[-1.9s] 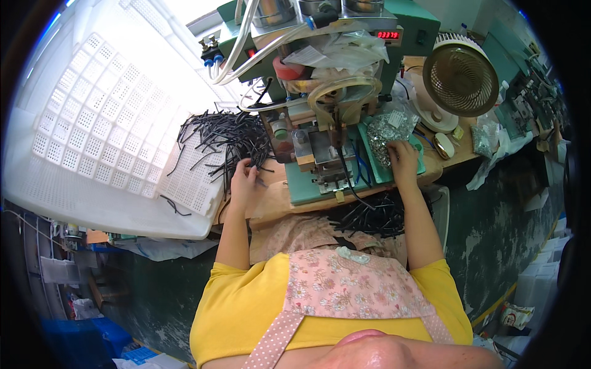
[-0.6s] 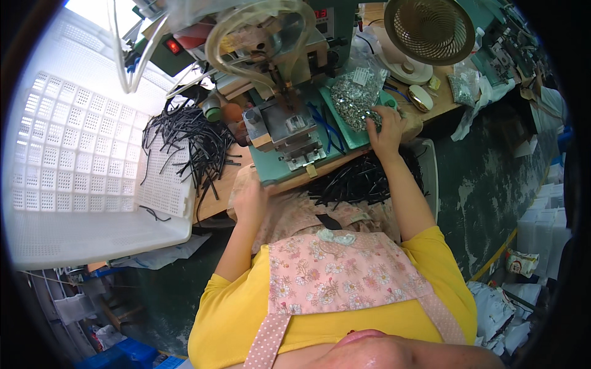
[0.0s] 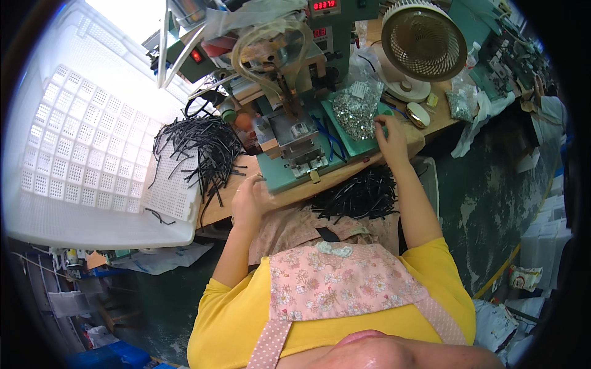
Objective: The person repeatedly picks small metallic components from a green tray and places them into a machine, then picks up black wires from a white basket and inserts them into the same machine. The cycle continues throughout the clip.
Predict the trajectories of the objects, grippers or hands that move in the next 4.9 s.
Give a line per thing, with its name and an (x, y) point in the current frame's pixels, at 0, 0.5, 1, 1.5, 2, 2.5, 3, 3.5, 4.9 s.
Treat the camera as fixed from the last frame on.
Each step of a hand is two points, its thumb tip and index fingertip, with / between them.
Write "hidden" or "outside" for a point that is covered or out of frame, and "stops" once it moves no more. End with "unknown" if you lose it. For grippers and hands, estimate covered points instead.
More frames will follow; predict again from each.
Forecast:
black wire: hidden (332, 169) (333, 170) (320, 158) (320, 158) (320, 158) hidden hidden hidden
black wire: hidden hidden hidden hidden (201, 141) (254, 153) (331, 173) (320, 160) (320, 160)
left hand: (263, 187)/(258, 176) (320, 155)/(322, 147) (322, 161)/(324, 151) (223, 129)/(217, 128) (209, 142)/(192, 132) (243, 147)/(244, 136) (320, 157)/(322, 146) (304, 165)/(297, 151) (202, 135)/(202, 135)
right hand: (377, 126)/(376, 120) (364, 114)/(361, 110) (362, 116)/(360, 111) (363, 114)/(362, 112) (359, 117)/(361, 113) (309, 124)/(314, 115) (373, 107)/(376, 100) (378, 128)/(376, 123) (343, 120)/(342, 115)

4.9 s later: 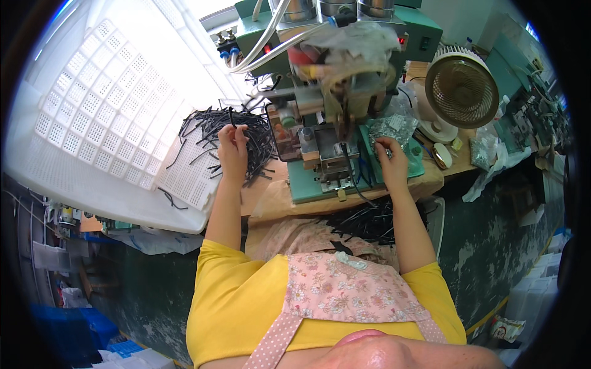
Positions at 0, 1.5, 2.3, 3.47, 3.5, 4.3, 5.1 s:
black wire: (232, 120) (360, 178) (360, 178) hidden hidden hidden hidden
black wire: hidden hidden hidden (277, 137) (277, 137) (361, 191) (350, 181)
left hand: (240, 129)/(240, 129) (321, 174)/(323, 162) (230, 138)/(230, 133) (319, 150)/(319, 139) (301, 139)/(301, 130) (356, 179)/(358, 170) (236, 133)/(234, 131)
right hand: (377, 147)/(377, 142) (390, 150)/(390, 144) (389, 151)/(391, 150) (345, 145)/(353, 138) (343, 145)/(351, 138) (406, 162)/(406, 153) (389, 148)/(390, 145)

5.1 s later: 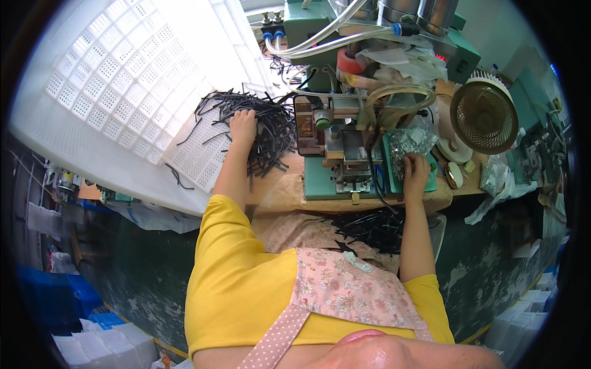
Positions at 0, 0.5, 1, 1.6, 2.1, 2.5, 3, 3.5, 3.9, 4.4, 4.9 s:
black wire: hidden (250, 119) (345, 183) (378, 197) (372, 185) (372, 185) (372, 185) hidden hidden hidden hidden
black wire: hidden hidden hidden hidden hidden hidden hidden (235, 104) (391, 198) (383, 198) (374, 191)
left hand: (255, 119)/(252, 117) (256, 125)/(262, 121) (343, 166)/(351, 157) (370, 182)/(380, 175) (304, 161)/(314, 149) (297, 131)/(301, 113) (257, 142)/(255, 142) (246, 115)/(240, 109) (369, 181)/(378, 173) (370, 184)/(378, 175) (266, 129)/(266, 127)
right hand: (406, 159)/(407, 156) (397, 158)/(398, 151) (369, 148)/(377, 143) (407, 179)/(409, 172) (405, 160)/(404, 154) (404, 160)/(405, 154) (393, 155)/(395, 147) (368, 147)/(376, 143) (411, 151)/(416, 146) (409, 173)/(410, 168) (407, 162)/(407, 155)

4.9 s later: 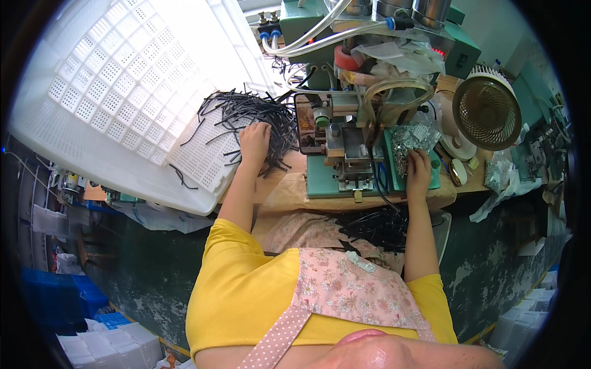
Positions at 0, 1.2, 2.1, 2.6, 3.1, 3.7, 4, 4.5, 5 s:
black wire: hidden (348, 185) (384, 198) (375, 184) (375, 184) (375, 184) hidden hidden hidden
black wire: hidden hidden hidden hidden hidden (285, 129) (378, 198) (382, 197) (374, 183)
left hand: (269, 128)/(268, 126) (338, 169)/(345, 158) (375, 184)/(381, 179) (303, 154)/(309, 136) (266, 119)/(266, 117) (287, 130)/(291, 121) (373, 186)/(381, 177) (376, 185)/(382, 178) (274, 121)/(264, 119)
right hand: (410, 160)/(410, 152) (369, 144)/(378, 140) (415, 168)/(417, 161) (413, 158)/(413, 152) (411, 158)/(412, 154) (371, 146)/(377, 141) (388, 145)/(395, 140) (407, 157)/(407, 151) (411, 157)/(413, 150)

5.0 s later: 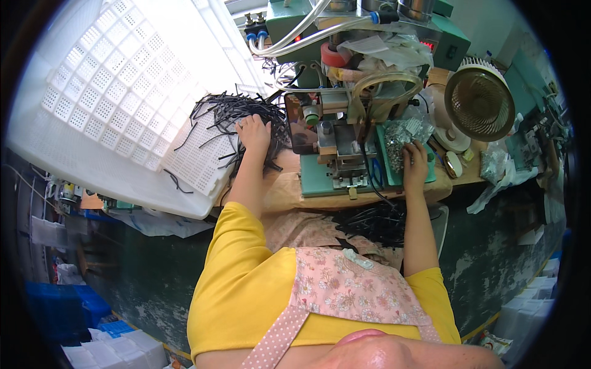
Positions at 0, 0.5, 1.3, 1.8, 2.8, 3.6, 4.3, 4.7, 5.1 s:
black wire: hidden (252, 138) (353, 189) (372, 194) (372, 179) (372, 179) hidden hidden hidden
black wire: hidden hidden hidden hidden hidden (236, 126) (288, 113) (290, 95) (292, 110)
small metal component: hidden hidden hidden hidden hidden hidden (372, 136) (363, 140) (359, 139)
left hand: (267, 121)/(256, 120) (257, 139)/(259, 137) (346, 170)/(358, 160) (366, 176)/(373, 168) (229, 132)/(232, 130) (243, 122)/(239, 118) (298, 132)/(307, 118) (295, 107)/(303, 104) (296, 113)/(304, 107)
right hand: (405, 151)/(407, 144) (405, 151)/(407, 147) (360, 141)/(367, 134) (430, 154)/(433, 149) (405, 152)/(406, 148) (387, 143)/(387, 135) (374, 143)/(373, 136) (361, 144)/(368, 137) (359, 143)/(368, 138)

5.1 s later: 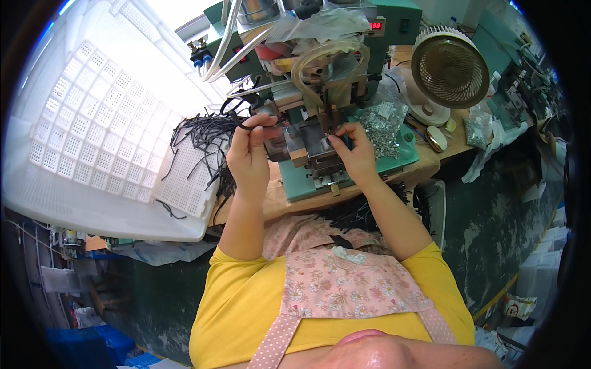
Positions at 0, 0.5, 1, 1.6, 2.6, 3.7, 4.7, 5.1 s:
black wire: (246, 126) (354, 185) (352, 186) (340, 178) (340, 178) hidden hidden hidden
black wire: hidden hidden hidden hidden (241, 136) (359, 184) (356, 172) (356, 172)
small metal component: hidden hidden hidden hidden (343, 130) (328, 143) hidden hidden
left hand: (256, 126)/(264, 117) (343, 171)/(348, 163) (344, 170)/(348, 163) (232, 142)/(226, 141) (242, 141)/(246, 134) (345, 171)/(349, 164) (232, 143)/(228, 142) (218, 141)/(218, 135)
right hand: (331, 139)/(339, 132) (360, 130)/(365, 124) (368, 143)/(366, 135) (381, 136)/(381, 132) (344, 134)/(348, 126) (393, 147)/(394, 138) (384, 139)/(384, 135) (375, 139)/(376, 135)

